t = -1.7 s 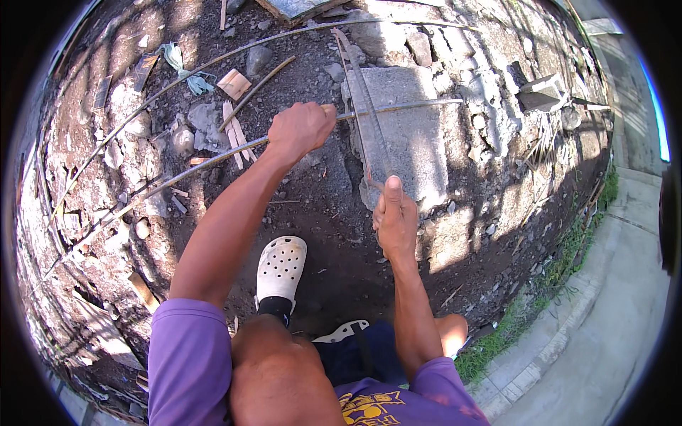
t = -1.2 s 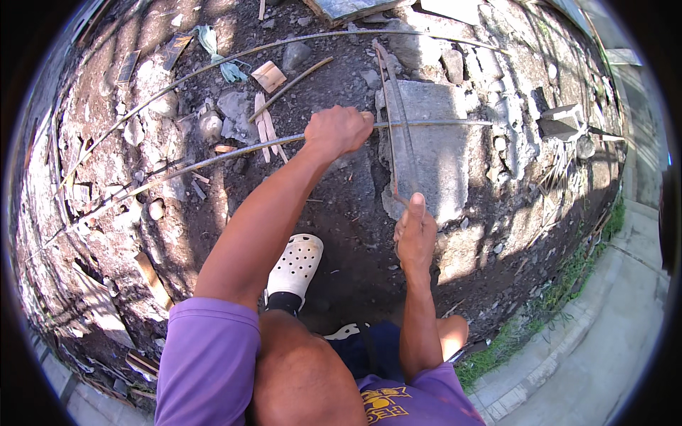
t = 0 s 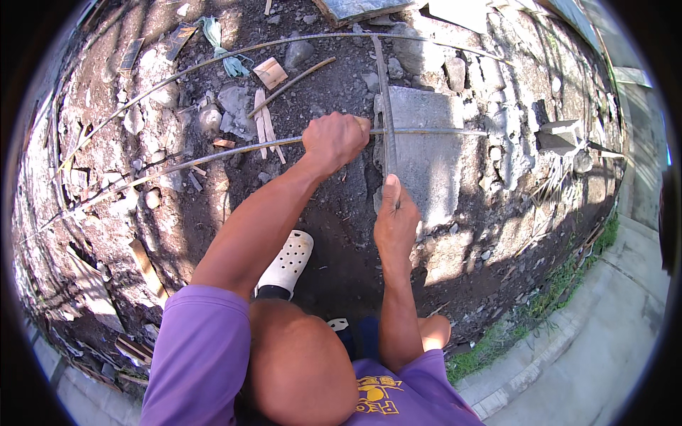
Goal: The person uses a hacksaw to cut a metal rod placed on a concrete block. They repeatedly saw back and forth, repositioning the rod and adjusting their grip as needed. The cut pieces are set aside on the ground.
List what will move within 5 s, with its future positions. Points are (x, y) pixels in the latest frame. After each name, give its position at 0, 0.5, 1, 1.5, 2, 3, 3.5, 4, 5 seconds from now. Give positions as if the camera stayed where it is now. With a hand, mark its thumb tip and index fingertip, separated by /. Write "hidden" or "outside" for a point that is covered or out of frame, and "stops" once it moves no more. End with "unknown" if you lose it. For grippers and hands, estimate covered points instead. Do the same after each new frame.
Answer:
metal-frame hacksaw: (387, 112) (369, 116) (366, 107) (378, 81) (372, 100) (383, 121) (382, 119) (378, 114) (379, 106)
long steel rebar rod: (254, 147) (248, 154) (421, 134) (432, 129) (409, 132) (189, 175) (180, 178) (175, 177) (156, 169)
left hand: (359, 125)/(346, 136) (347, 133)/(328, 142) (364, 179)/(357, 164) (360, 166)/(353, 155) (308, 154)/(300, 147) (250, 159)/(245, 159) (243, 158)/(236, 158) (239, 155)/(231, 156) (238, 148)/(228, 148)
right hand: (390, 184)/(387, 201) (373, 190)/(370, 213) (377, 185)/(362, 203) (389, 174)/(364, 182) (383, 181)/(365, 188) (395, 191)/(385, 209) (395, 188)/(384, 210) (391, 187)/(376, 214) (382, 180)/(366, 206)

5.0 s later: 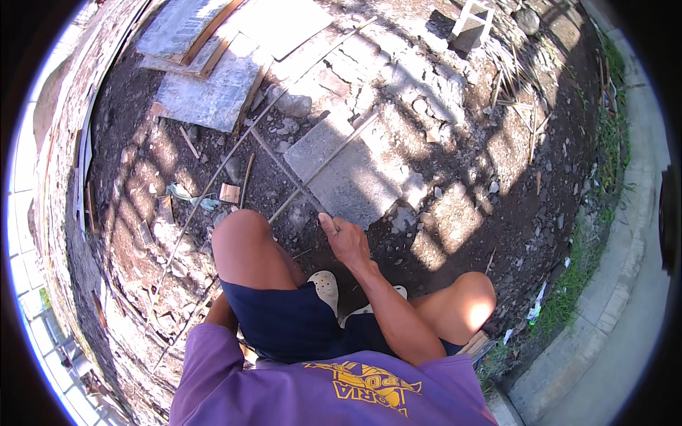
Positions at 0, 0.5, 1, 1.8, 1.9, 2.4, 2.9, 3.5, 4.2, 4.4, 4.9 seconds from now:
metal-frame hacksaw: (288, 173) (291, 166) (288, 171) (280, 165) (281, 165) (286, 164) (281, 165) (298, 176) (278, 163) (327, 210) (335, 211)
long steel rebar rod: (209, 290) (224, 278) (231, 265) (234, 245) (235, 246) (239, 244) stops
left hand: (248, 247)/(244, 250) (247, 241)/(242, 244) (263, 217)/(265, 226) (267, 198)/(268, 220) (268, 196)/(271, 219) (273, 190)/(278, 212) (276, 183)/(281, 204) (273, 189)/(279, 207) (275, 189)/(282, 207) stops
right hand: (322, 218)/(336, 236) (327, 206)/(335, 215) (328, 214)/(343, 225) (312, 215)/(333, 231) (312, 215)/(332, 231) (320, 213)/(336, 232) (316, 206)/(336, 228) (333, 222)/(349, 243) (316, 216)/(334, 231) (352, 266)/(367, 282) (359, 271)/(373, 288)

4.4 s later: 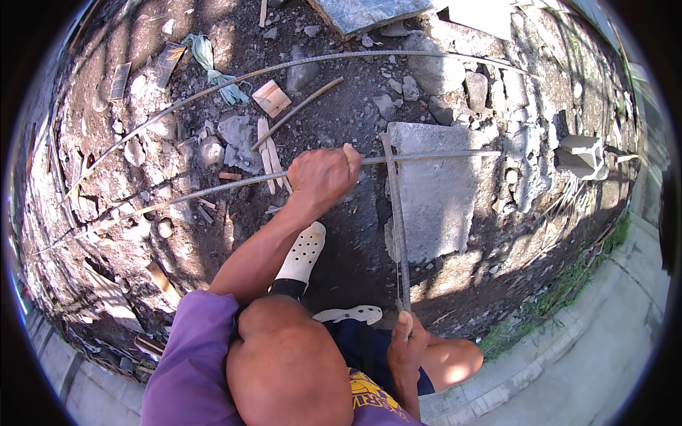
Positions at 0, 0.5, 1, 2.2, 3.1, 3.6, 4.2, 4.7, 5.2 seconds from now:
metal-frame hacksaw: (397, 218) (400, 222) (401, 223) (392, 159) (398, 232) (399, 226) (404, 226) stops
right hand: (399, 304)/(394, 320) (400, 311)/(394, 326) (398, 315)/(389, 327) (399, 247)/(395, 271) (395, 318)/(388, 330) (400, 312)/(389, 327) (404, 309)/(394, 331) (402, 312)/(391, 327) (399, 319)/(390, 332)

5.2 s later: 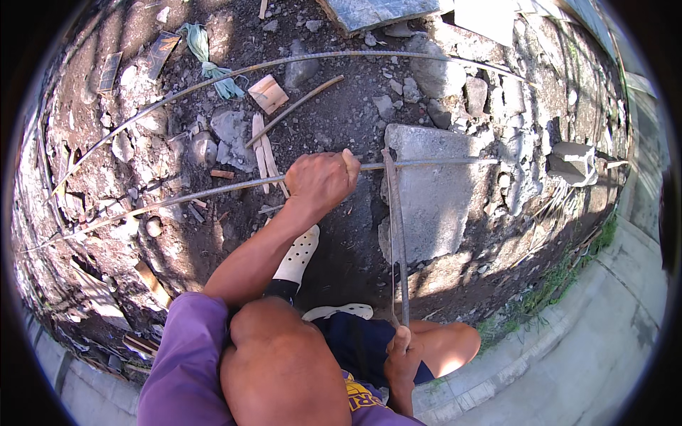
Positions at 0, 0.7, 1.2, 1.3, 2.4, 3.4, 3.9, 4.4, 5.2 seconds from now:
metal-frame hacksaw: (399, 232) (391, 141) (414, 136) (414, 122) (395, 135) (392, 127) (387, 125) (390, 156) (390, 183)
long steel rebar rod: (248, 184) (248, 183) (237, 179) (236, 175) (248, 184) (249, 182) (249, 181) (248, 180) (250, 193)
left hand: (349, 154)/(336, 174) (353, 151)/(340, 173) (363, 154)/(352, 171) (363, 154)/(351, 170) (349, 153)/(334, 175) (348, 151)/(336, 172) (349, 153)/(336, 173) (349, 150)/(335, 169) (349, 164)/(334, 182)
right hand: (394, 320)/(385, 333) (394, 235)/(387, 257) (414, 200)/(406, 222) (416, 202)/(406, 225) (395, 227)/(387, 244) (396, 215)/(391, 240) (391, 221)/(387, 249) (392, 250)/(384, 269) (387, 275)/(383, 288)

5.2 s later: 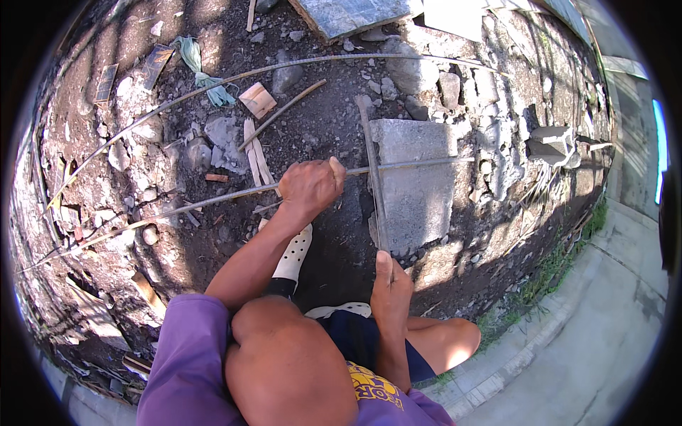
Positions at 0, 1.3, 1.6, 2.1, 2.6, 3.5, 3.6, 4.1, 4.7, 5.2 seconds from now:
metal-frame hacksaw: (375, 174) (383, 201) (373, 167) (372, 159) (373, 165) (378, 165) (371, 114) (368, 116) (374, 117) (372, 124)
long steel rebar rod: (244, 193) (244, 190) (243, 185) (242, 184) (241, 176) stops
left hand: (336, 159)/(323, 178) (336, 156)/(323, 179) (334, 149)/(322, 172) (334, 151)/(321, 173) (333, 134)/(319, 157) (334, 142)/(322, 165) (335, 140)/(321, 162) (336, 139)/(323, 160) (333, 142)/(322, 166) (334, 145)/(323, 165)
right hand: (381, 260)/(378, 275) (393, 279)/(384, 300) (381, 257)/(377, 274) (383, 246)/(379, 267) (381, 251)/(377, 266) (390, 241)/(382, 263) (380, 191)/(377, 214) (376, 198)/(374, 220) (383, 197)/(382, 224) (379, 205)/(376, 226)

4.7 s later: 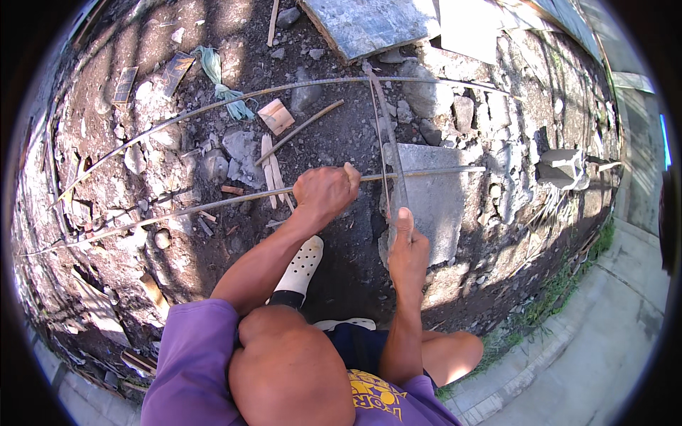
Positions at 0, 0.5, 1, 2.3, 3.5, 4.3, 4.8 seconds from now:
metal-frame hacksaw: (389, 141) (387, 148) (390, 139) (394, 219) (397, 239) (391, 138) (392, 142)
right hand: (394, 220)/(392, 245) (390, 228)/(386, 247) (399, 222)/(393, 246) (398, 304)/(387, 313) (403, 306)/(390, 320) (391, 224)/(387, 249) (388, 221)/(384, 242)

